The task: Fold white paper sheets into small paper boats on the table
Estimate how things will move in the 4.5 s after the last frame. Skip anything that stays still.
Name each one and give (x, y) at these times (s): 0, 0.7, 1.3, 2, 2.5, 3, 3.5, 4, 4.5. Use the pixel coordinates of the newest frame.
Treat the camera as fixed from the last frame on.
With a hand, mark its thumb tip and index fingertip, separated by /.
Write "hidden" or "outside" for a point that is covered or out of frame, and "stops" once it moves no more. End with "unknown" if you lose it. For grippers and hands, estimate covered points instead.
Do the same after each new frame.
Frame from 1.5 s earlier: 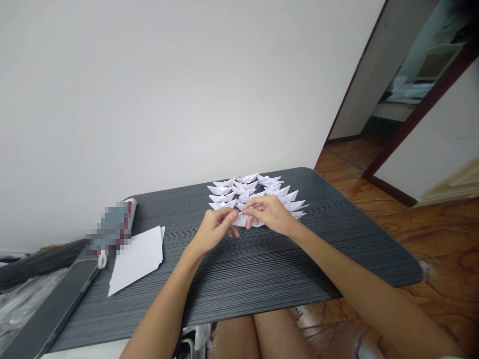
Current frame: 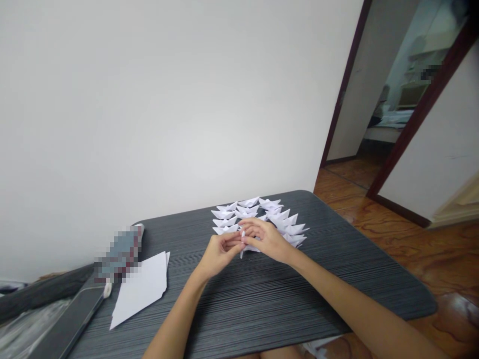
white paper boat: (242, 241) (243, 235) (241, 228) (241, 237) (247, 239) (244, 239) (244, 241) (238, 230) (240, 233)
left hand: (246, 247)/(247, 233) (241, 237)/(242, 223) (244, 237)/(239, 222) (251, 244)/(247, 241) (255, 245)/(251, 252) (238, 237)/(241, 238) (236, 236)/(238, 239) (225, 229)/(228, 228) (229, 232)/(232, 234)
right hand: (243, 241)/(238, 226) (248, 231)/(235, 223) (243, 234)/(240, 218) (242, 238)/(241, 234) (244, 230)/(248, 239) (245, 237)/(242, 244) (248, 233)/(246, 239) (250, 226)/(243, 223) (248, 238)/(244, 240)

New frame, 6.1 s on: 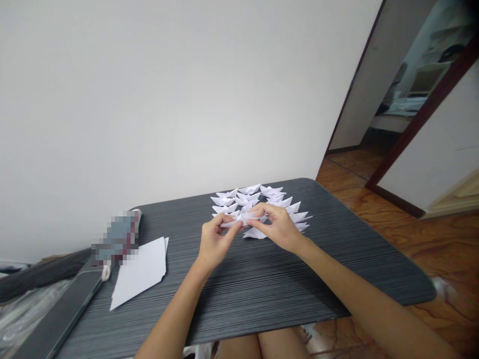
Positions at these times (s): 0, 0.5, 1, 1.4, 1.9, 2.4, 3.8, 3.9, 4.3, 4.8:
white paper boat: (242, 218) (242, 225) (241, 229) (242, 227) (245, 226) (244, 233) (241, 221) (239, 222) (240, 227) (242, 224)
left hand: (241, 225)/(238, 227) (242, 225)/(236, 216) (248, 229)/(246, 219) (247, 232)/(243, 220) (239, 222)/(241, 216) (246, 228)/(246, 240) (247, 227)/(245, 236) (248, 226)/(245, 237) (245, 227)/(240, 242) (209, 207)/(230, 214)
right hand: (248, 222)/(255, 221) (249, 224)/(251, 221) (245, 230)/(245, 230) (248, 224)/(249, 228) (249, 227)/(250, 229) (247, 226)/(247, 233) (247, 218)/(248, 225) (245, 221)/(247, 228) (245, 234)/(251, 244) (247, 229)/(254, 240)

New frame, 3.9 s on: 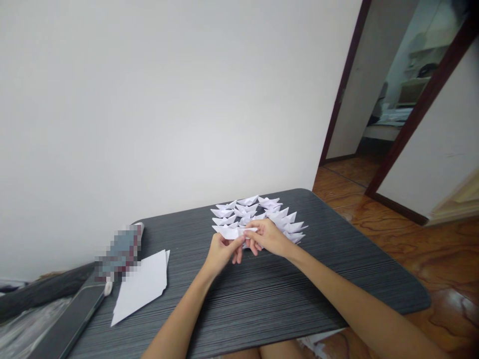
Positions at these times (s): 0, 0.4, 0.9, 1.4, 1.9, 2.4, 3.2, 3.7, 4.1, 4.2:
left hand: (246, 238)/(243, 248) (243, 238)/(239, 253) (209, 220)/(229, 226) (228, 231)/(231, 226) (224, 228)/(227, 228) (227, 230)/(229, 226) (232, 238)/(235, 242) (231, 236)/(234, 237) (224, 232)/(225, 226) (223, 232)/(224, 229)
right hand: (243, 232)/(245, 239) (242, 245)/(249, 254) (245, 241)/(252, 251) (251, 234)/(251, 241) (254, 227)/(252, 230) (253, 228)/(244, 231) (252, 231)/(250, 235) (250, 234)/(248, 237) (248, 230)/(246, 234) (246, 231)/(244, 236)

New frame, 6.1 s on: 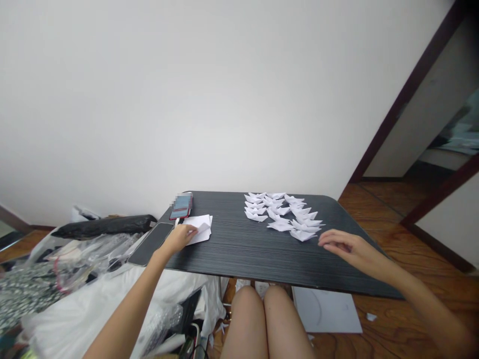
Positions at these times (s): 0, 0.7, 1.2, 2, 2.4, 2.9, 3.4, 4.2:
white paper sheet: (197, 226) (270, 203) (272, 216) (281, 217) (281, 216) (281, 217) (281, 218) (273, 216)
left hand: (200, 231)/(201, 233) (258, 196)/(257, 197) (271, 214)/(276, 216) (271, 205)/(273, 204) (274, 210)/(275, 209) (275, 210)/(276, 210) (274, 210)/(276, 210) (266, 204)/(266, 207)
right hand: (326, 247)/(320, 248) (276, 203)/(271, 204) (276, 210)/(267, 207) (279, 207)/(277, 208) (277, 206)/(277, 206) (276, 207)/(277, 209) (276, 208)/(277, 209) (271, 213)/(272, 216)

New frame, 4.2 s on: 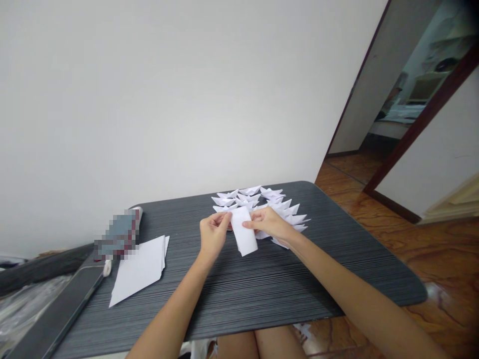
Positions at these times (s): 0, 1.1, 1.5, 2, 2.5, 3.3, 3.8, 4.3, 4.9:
white paper sheet: (244, 231) (245, 226) (245, 233) (252, 231) (244, 215) (245, 225) (247, 220) (247, 219) (251, 223)
left hand: (233, 213)/(235, 217) (233, 221)/(242, 209) (232, 221)/(234, 224) (245, 230)/(248, 233) (239, 217)/(241, 225) (236, 218)/(238, 218) (243, 224)/(243, 214) (242, 222)/(244, 217) (243, 222)/(245, 228)
right hand: (242, 226)/(245, 227) (245, 223)/(248, 232) (250, 225)/(253, 236) (251, 224)/(252, 227) (246, 216)/(251, 222) (253, 217)/(242, 218) (246, 214)/(244, 215) stops

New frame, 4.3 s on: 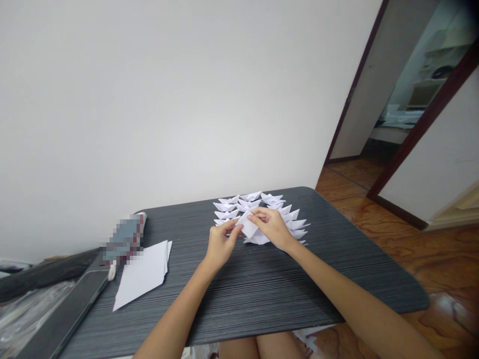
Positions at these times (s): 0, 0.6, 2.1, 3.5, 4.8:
white paper sheet: (248, 224) (251, 228) (249, 235) (251, 237) (251, 224)
left hand: (243, 227)/(245, 222) (244, 228)/(246, 233) (227, 215)/(228, 227) (245, 231)/(247, 225) (241, 226)/(242, 223)
right hand: (247, 217)/(247, 218) (247, 217)/(247, 222) (246, 229)/(255, 240) (247, 222)/(253, 234) (250, 215)/(254, 220)

